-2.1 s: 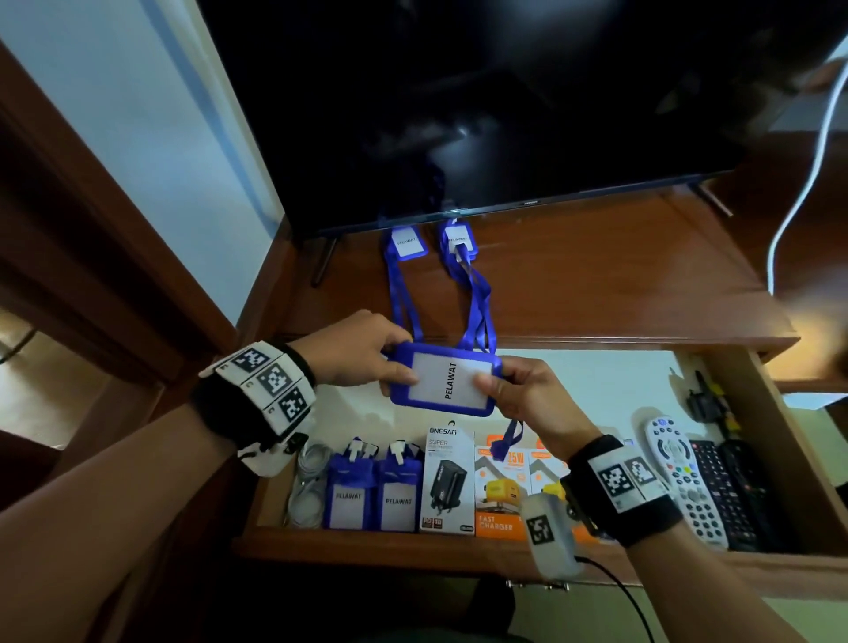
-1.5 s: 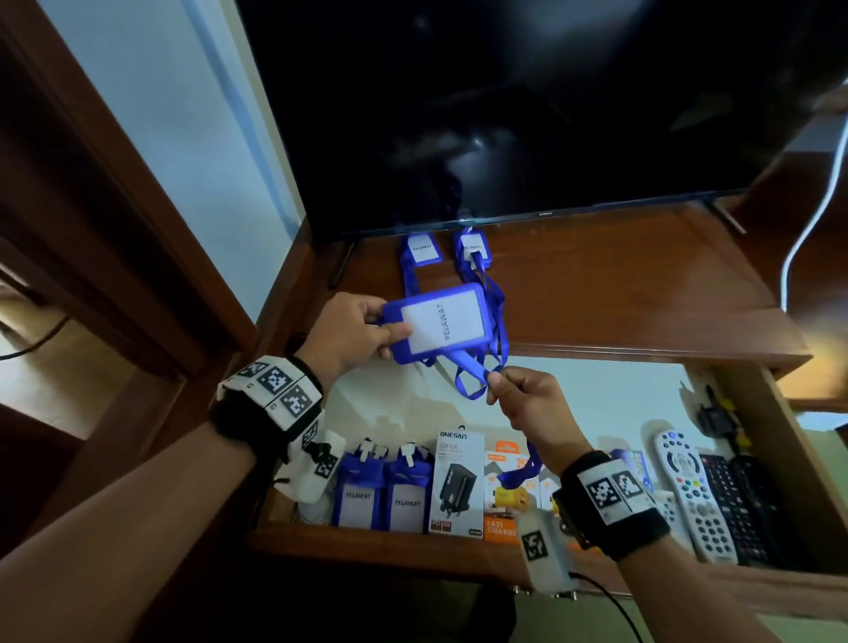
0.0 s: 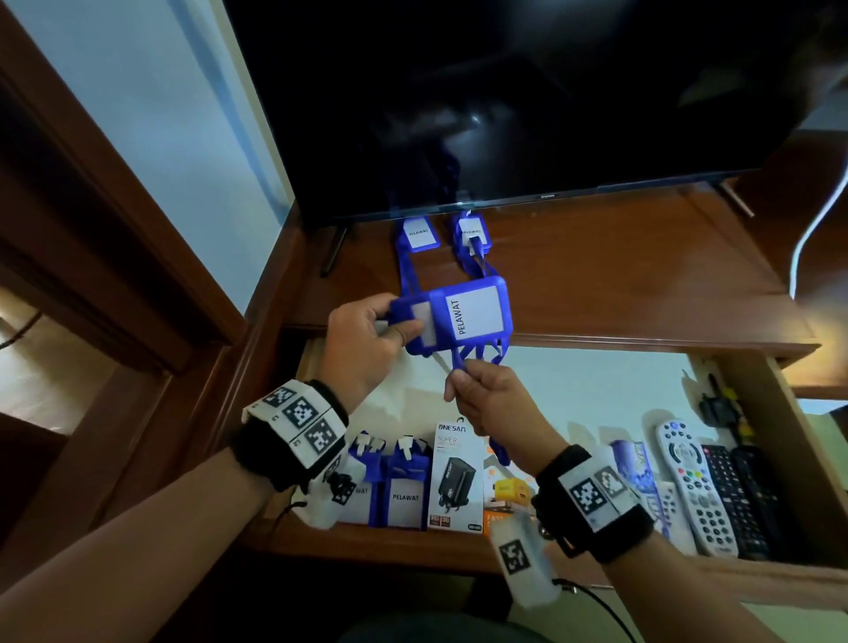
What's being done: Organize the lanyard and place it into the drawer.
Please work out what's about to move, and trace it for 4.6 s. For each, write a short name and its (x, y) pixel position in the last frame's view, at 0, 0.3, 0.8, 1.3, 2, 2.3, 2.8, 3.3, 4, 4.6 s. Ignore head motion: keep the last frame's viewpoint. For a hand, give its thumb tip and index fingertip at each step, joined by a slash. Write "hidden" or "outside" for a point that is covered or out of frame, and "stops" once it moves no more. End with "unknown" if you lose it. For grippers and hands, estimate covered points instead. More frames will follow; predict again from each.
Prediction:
blue PELAWAT badge with lanyard: (452, 316) (445, 357) (469, 417) (494, 376) (371, 448) (350, 472) (344, 486) (351, 489) stops
blue PELAWAT badge with lanyard: (419, 233) (419, 233) (419, 233) (419, 233) (419, 233) (419, 233) (414, 231) (436, 280) (452, 312) (482, 347)
left hand: (418, 324)/(417, 318) (425, 356)/(414, 353) (434, 403)/(435, 398) (454, 372)/(466, 353) (353, 429)/(344, 433) (362, 445)/(356, 433) (351, 455)/(352, 447) (383, 420)/(387, 402) (403, 335)/(381, 319) (465, 367)/(468, 334)
right hand: (456, 374)/(453, 400) (451, 375)/(457, 402) (466, 378)/(488, 403) (474, 380)/(465, 367) (463, 358)/(449, 362) (430, 273)/(418, 279) (402, 263)/(411, 238) (414, 303)/(441, 294) (434, 337)/(467, 295) (467, 374)/(464, 319)

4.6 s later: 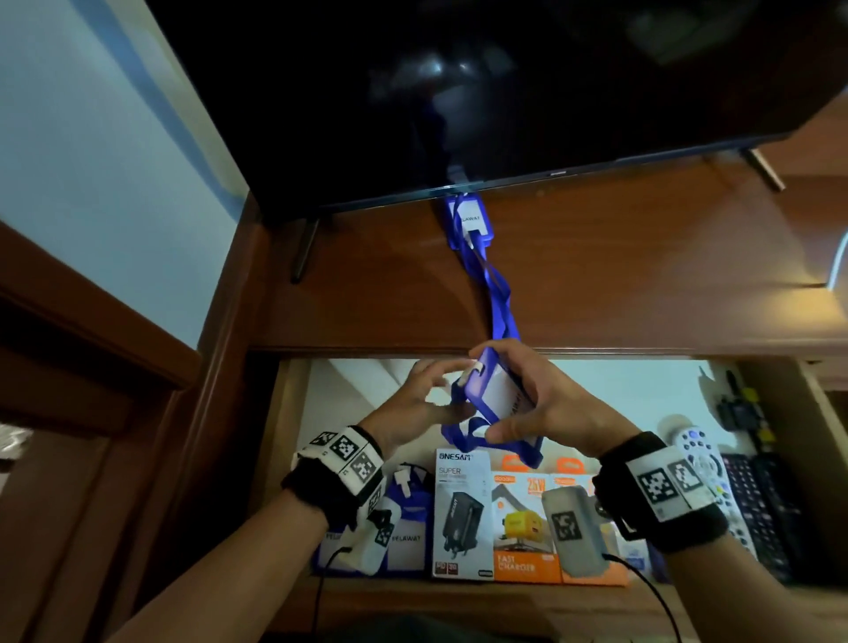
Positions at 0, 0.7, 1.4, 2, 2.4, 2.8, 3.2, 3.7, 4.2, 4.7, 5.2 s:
blue PELAWAT badge with lanyard: (496, 390) (583, 425) (561, 469) (523, 491) (470, 465) (441, 477) (440, 491) (434, 474) (399, 449) (356, 378) (431, 512)
left hand: (474, 408)/(476, 367) (443, 366)/(440, 334) (537, 423)/(542, 404) (510, 461)/(516, 408) (437, 439)/(429, 379) (414, 451)/(425, 392) (415, 482)/(401, 460) (407, 469)/(401, 455) (367, 452)/(371, 443) (336, 390)/(328, 389) (391, 494)/(394, 490)
right hand: (483, 436)/(474, 357) (577, 387)/(594, 400) (556, 424)/(560, 427) (512, 459)/(518, 391) (463, 466)/(455, 439) (445, 469)/(443, 476) (442, 483)/(442, 482) (443, 460)/(453, 472) (449, 461)/(477, 488) (423, 465)/(427, 483) (462, 435)/(470, 457)

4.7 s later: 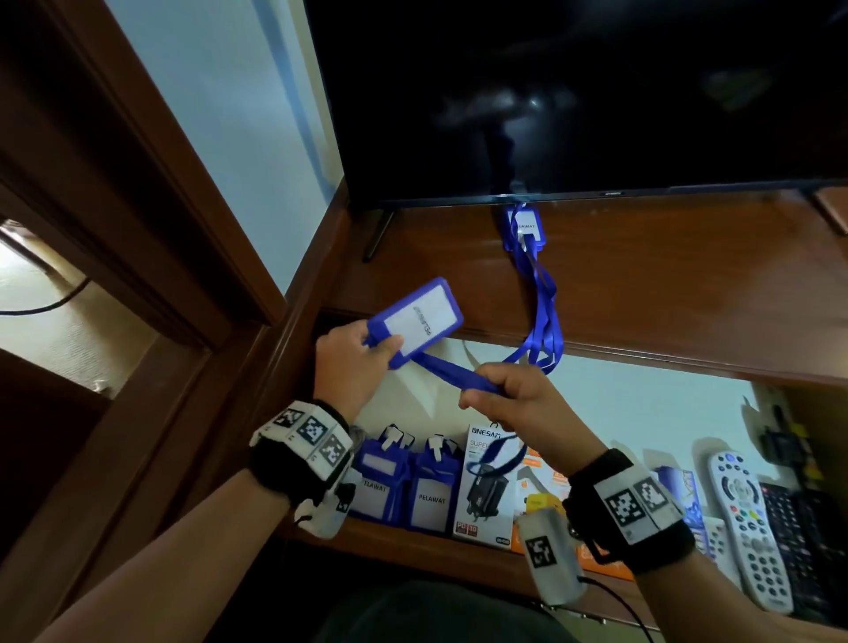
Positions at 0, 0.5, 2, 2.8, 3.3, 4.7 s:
blue PELAWAT badge with lanyard: (417, 321) (467, 437) (479, 491) (529, 371) (443, 452) (433, 495)
left hand: (397, 336)/(389, 336) (434, 422)/(437, 417) (452, 464)/(447, 458) (489, 375)/(499, 365) (434, 424)/(420, 423) (455, 464)/(455, 436)
right hand: (466, 394)/(467, 409) (501, 378)/(506, 395) (482, 423)/(490, 444) (502, 397)/(502, 398) (569, 326)/(560, 323) (573, 265)/(564, 249)

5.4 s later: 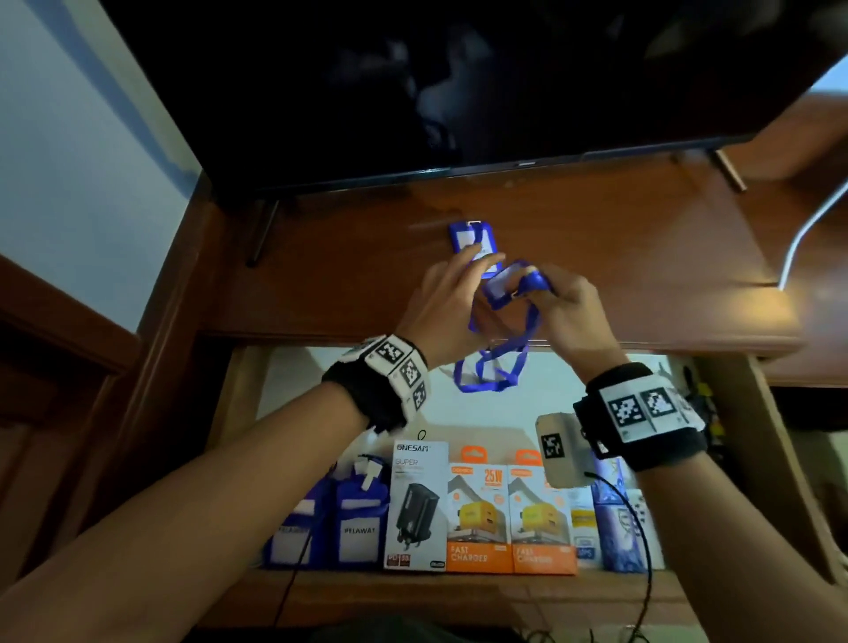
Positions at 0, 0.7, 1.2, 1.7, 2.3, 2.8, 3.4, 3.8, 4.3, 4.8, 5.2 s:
blue PELAWAT badge with lanyard: (505, 284) (610, 385) (563, 485) (468, 455) (381, 487) (420, 487) (456, 419) (438, 394) (460, 409) (428, 362) (388, 353)
left hand: (496, 336)/(494, 262) (453, 347)/(452, 308) (620, 470)/(606, 429) (467, 396)/(467, 386) (372, 442)/(365, 378) (403, 470)/(393, 459) (436, 422)/(428, 417) (418, 403)/(408, 394) (429, 415)/(417, 415) (390, 368)/(385, 372) (361, 357)/(354, 356)
right hand: (525, 293)/(514, 301) (713, 340)/(680, 387) (637, 418)/(620, 438) (511, 422)/(510, 446) (378, 479)/(372, 482) (419, 499)/(424, 502) (532, 423)/(523, 426) (530, 439)/(526, 452) (511, 428)/(501, 409) (427, 413)/(407, 431) (399, 428)/(398, 439)

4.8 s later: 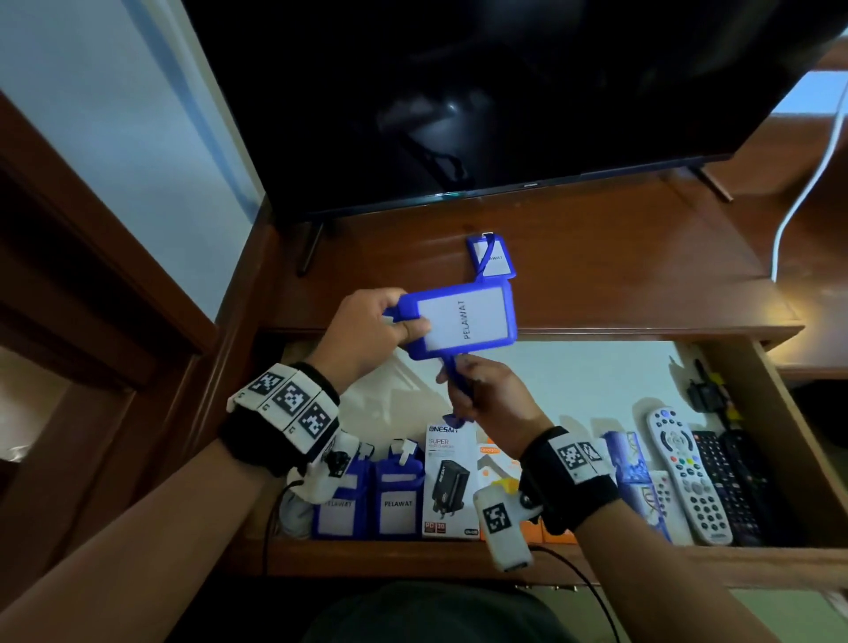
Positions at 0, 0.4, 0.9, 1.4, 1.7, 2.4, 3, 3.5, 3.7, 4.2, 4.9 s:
blue PELAWAT badge with lanyard: (457, 320) (423, 319) (436, 340) (356, 306) (403, 391) (405, 336) (427, 429) (431, 377) (431, 362) (396, 407) (341, 505)
left hand: (427, 325)/(424, 322) (401, 324)/(395, 323) (414, 342)/(406, 344) (340, 317)/(327, 319) (377, 387)/(375, 387) (378, 347)/(380, 339) (391, 414)/(396, 411) (388, 369)/(400, 348) (391, 359)/(406, 333) (360, 399)/(365, 394) (339, 474)/(342, 470)
right hand: (458, 365)/(442, 382) (434, 381)/(434, 391) (469, 409)/(466, 421) (429, 401)/(434, 420) (403, 354)/(413, 370) (408, 385)/(415, 412) (415, 381)/(426, 390) (412, 359)/(414, 363) (418, 344)/(420, 353) (441, 395)/(434, 398) (444, 444)/(445, 429)

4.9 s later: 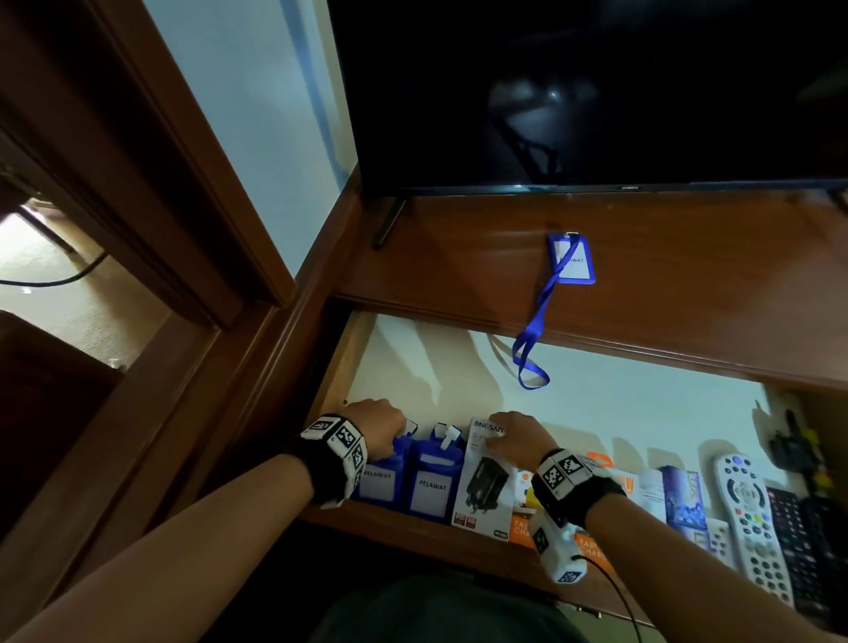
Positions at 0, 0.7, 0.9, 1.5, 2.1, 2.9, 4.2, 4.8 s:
blue PELAWAT badge with lanyard: (571, 259) (571, 259) (571, 259) (551, 257) (526, 319) (560, 381) (495, 426) (513, 409)
left hand: (384, 444)/(386, 441) (397, 445)/(407, 417) (405, 407)/(414, 380) (461, 325)/(473, 311) (519, 318)/(516, 320) (533, 364)/(536, 347) (479, 396)/(472, 386) (485, 378)/(486, 367)
right hand: (488, 439)/(492, 424) (556, 309)/(552, 316) (578, 289)/(593, 282) (535, 279)/(598, 266) (519, 358)/(539, 332) (589, 368)/(577, 389) (537, 377)/(536, 393) (543, 355)/(537, 363)

